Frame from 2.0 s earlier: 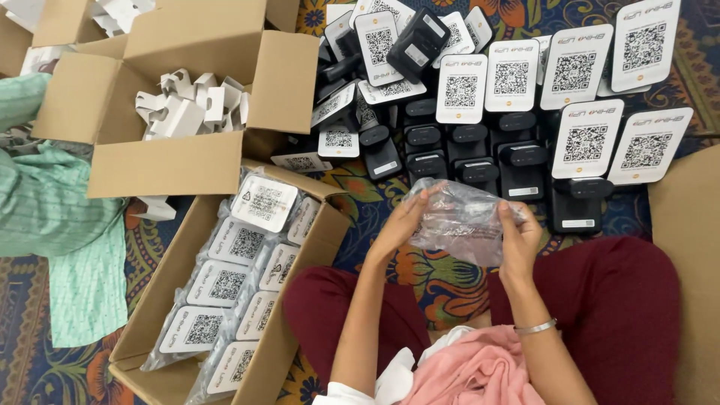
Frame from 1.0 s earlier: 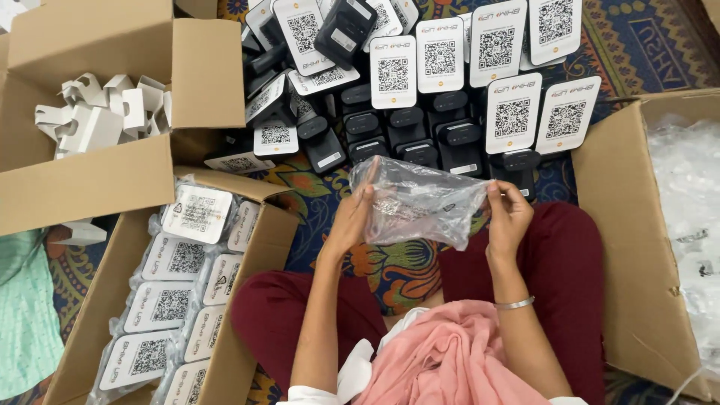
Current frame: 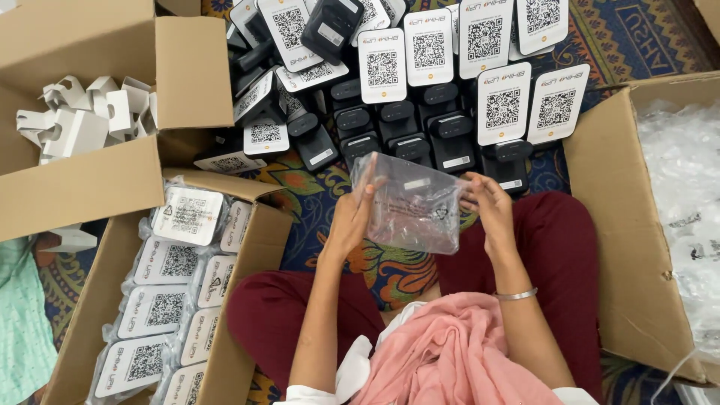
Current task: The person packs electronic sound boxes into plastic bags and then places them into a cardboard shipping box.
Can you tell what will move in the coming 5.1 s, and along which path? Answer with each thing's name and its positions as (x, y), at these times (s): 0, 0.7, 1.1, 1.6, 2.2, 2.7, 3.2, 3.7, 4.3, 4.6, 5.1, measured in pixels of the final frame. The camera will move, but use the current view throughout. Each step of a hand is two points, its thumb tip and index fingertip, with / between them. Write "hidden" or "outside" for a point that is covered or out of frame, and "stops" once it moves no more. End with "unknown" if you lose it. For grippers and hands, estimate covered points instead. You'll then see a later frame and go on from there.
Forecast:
clear plastic bag: (412, 205) (391, 175) (404, 169) (419, 176) (348, 173) (225, 174) (251, 164) (285, 185) (294, 194) (355, 182) (447, 196)
black sound box with white QR panel: (231, 162) (231, 162) (231, 162) (231, 162) (231, 162) (231, 162) (239, 167) (328, 171) (433, 210) (461, 206) (479, 187)
left hand: (368, 182)/(365, 151) (346, 175)/(331, 144) (366, 182)/(341, 154) (370, 203)/(370, 176) (308, 179)/(291, 173) (215, 211)/(170, 203) (239, 180)/(215, 176) (258, 182)/(245, 173) (254, 183)/(257, 179) (339, 169)/(330, 159) (441, 170)/(439, 152)
right hand: (475, 181)/(467, 176) (450, 199)/(453, 186) (458, 190)/(451, 185) (460, 192)/(462, 176) (393, 161)/(387, 148) (265, 168)/(261, 159) (242, 181)/(236, 172) (298, 212)/(293, 204) (443, 216)/(453, 196) (492, 200)/(481, 194) (538, 184)/(510, 169)

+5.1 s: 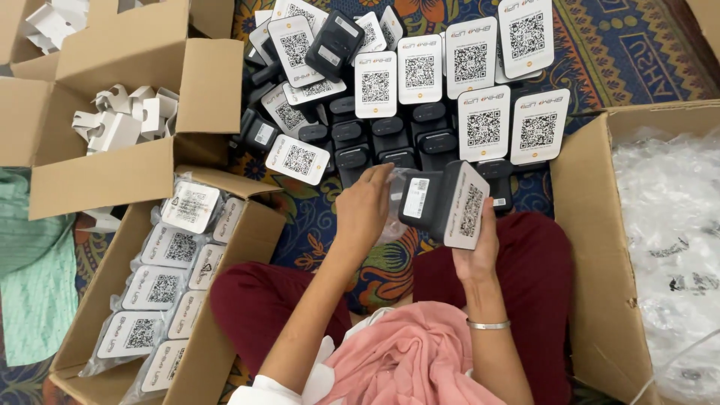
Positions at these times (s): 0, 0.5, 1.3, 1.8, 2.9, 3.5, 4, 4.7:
clear plastic bag: (394, 206) (399, 225) (414, 198) (414, 223) (427, 210) (426, 194) (406, 211) (415, 225)
black sound box with white QR panel: (452, 205) (424, 214) (408, 202) (395, 234) (401, 238) (404, 227) (395, 236) (403, 239)
left hand: (388, 181)/(389, 165) (393, 174)/(395, 160) (446, 238)/(465, 209) (432, 245)/(436, 204) (368, 200)/(374, 193) (355, 181)/(357, 160) (377, 204)/(385, 195) (396, 220)/(403, 211)
right hand: (493, 203)/(470, 187) (468, 205)/(446, 210) (445, 217)/(433, 212) (408, 229)/(410, 227) (451, 223)/(453, 215) (459, 193)/(464, 182) (404, 221)/(413, 203) (419, 219)/(408, 209)

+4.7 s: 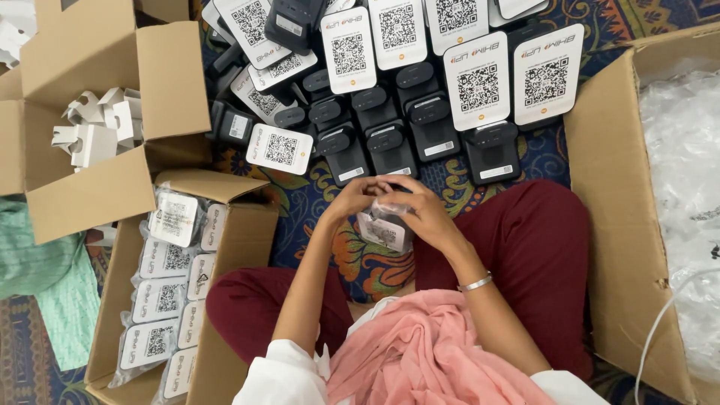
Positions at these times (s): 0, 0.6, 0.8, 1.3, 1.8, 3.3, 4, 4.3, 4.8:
clear plastic bag: (386, 223) (393, 230) (396, 230) (391, 218) (373, 189) (161, 271) (178, 275) stops
black sound box with white QR panel: (384, 230) (392, 235) (395, 235) (391, 218) (370, 190) (161, 271) (178, 275) stops
left hand: (383, 200)/(390, 188) (399, 210)/(386, 194) (412, 228)/(397, 207) (389, 180)/(374, 191) (342, 208)/(353, 205) (191, 283)/(191, 294) (479, 192)/(475, 165) (641, 231)/(649, 203) (393, 170)/(429, 176)
right hand: (395, 209)/(381, 200) (377, 198)/(373, 202) (387, 198)/(377, 204) (417, 167)/(416, 170) (411, 196)/(429, 182) (193, 269)/(167, 264) (599, 140)/(611, 117) outside (537, 173)/(543, 167)

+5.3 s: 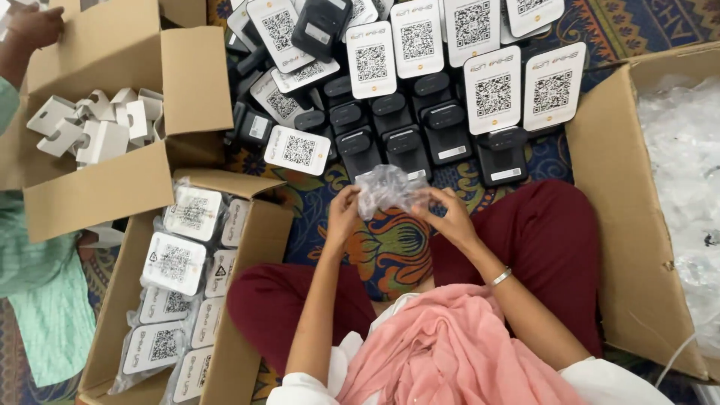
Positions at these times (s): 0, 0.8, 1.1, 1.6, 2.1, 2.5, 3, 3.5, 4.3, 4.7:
clear plastic bag: (388, 191) (407, 201) (403, 206) (397, 197) (415, 173) (406, 188) (380, 211) (381, 210) (382, 208) (375, 209)
left hand: (359, 196)/(363, 189) (354, 191)/(366, 195) (364, 194)/(367, 197) (340, 184)/(353, 187) (352, 190)/(353, 189) (332, 183)/(341, 180) (324, 186)/(327, 186) (318, 184)/(323, 191) (318, 182)/(323, 188) (311, 183)/(318, 188)
right hand: (414, 211)/(416, 195) (437, 188)/(421, 182) (430, 194)/(413, 185) (435, 191)/(423, 172) (458, 180)/(458, 154) (460, 182)/(456, 155) (430, 200)/(416, 182) (442, 186)/(431, 166) (432, 193)/(429, 167) (428, 205)/(431, 206)

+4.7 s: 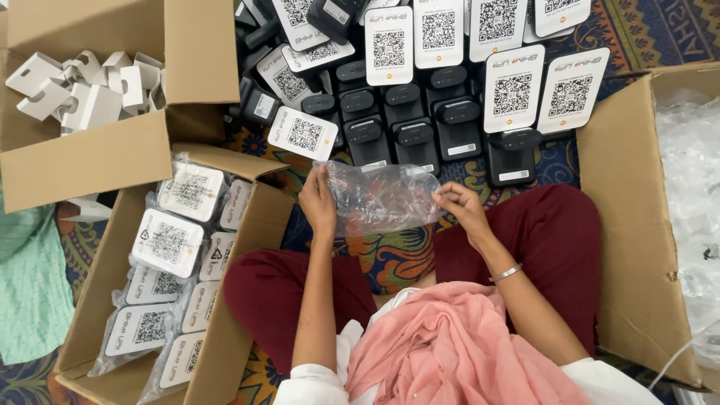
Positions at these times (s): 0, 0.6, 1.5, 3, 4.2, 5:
clear plastic bag: (382, 198) (383, 195) (380, 199) (320, 160) (234, 182) (331, 164)
black sound box with white QR panel: (303, 133) (303, 133) (303, 133) (303, 133) (302, 143) (456, 200)
left hand: (320, 166)/(325, 172) (315, 166)/(324, 167) (311, 170)/(314, 178) (318, 181)/(304, 167) (230, 197)/(204, 171) (319, 178)/(315, 146)
right hand: (436, 198)/(438, 199) (440, 197)/(437, 193) (451, 174)/(444, 151) (360, 145)/(352, 124) (312, 162)/(329, 127) (487, 169)/(475, 168)

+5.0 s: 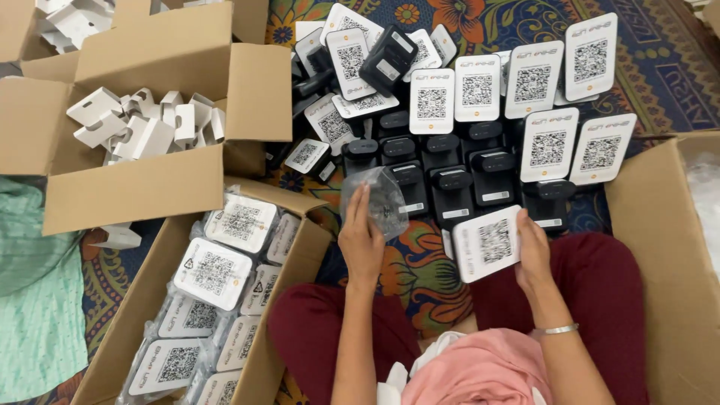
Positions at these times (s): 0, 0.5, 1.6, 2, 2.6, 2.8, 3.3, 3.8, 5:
clear plastic bag: (377, 202) (443, 229) (428, 230) (435, 241) (429, 262) (427, 253) (430, 243) (424, 255) (451, 266)
black sound box with white QR panel: (488, 243) (486, 233) (446, 232) (430, 240) (418, 284) (419, 278) (424, 271) (424, 271) (451, 266)
left hand: (364, 215)/(364, 185) (449, 248)/(463, 201) (483, 262)/(496, 215) (483, 264)/(494, 217) (439, 228)/(454, 202) (412, 228)/(428, 214) (364, 213)/(366, 194) (408, 239)/(414, 219) (462, 241)/(449, 231)
right hand: (516, 215)/(502, 214) (517, 222)/(496, 220) (484, 241)/(477, 236) (454, 231)/(466, 235) (445, 226)/(434, 222) (479, 241)/(448, 233) (489, 222)/(487, 210) (443, 257)/(438, 247) (455, 229)/(454, 232)

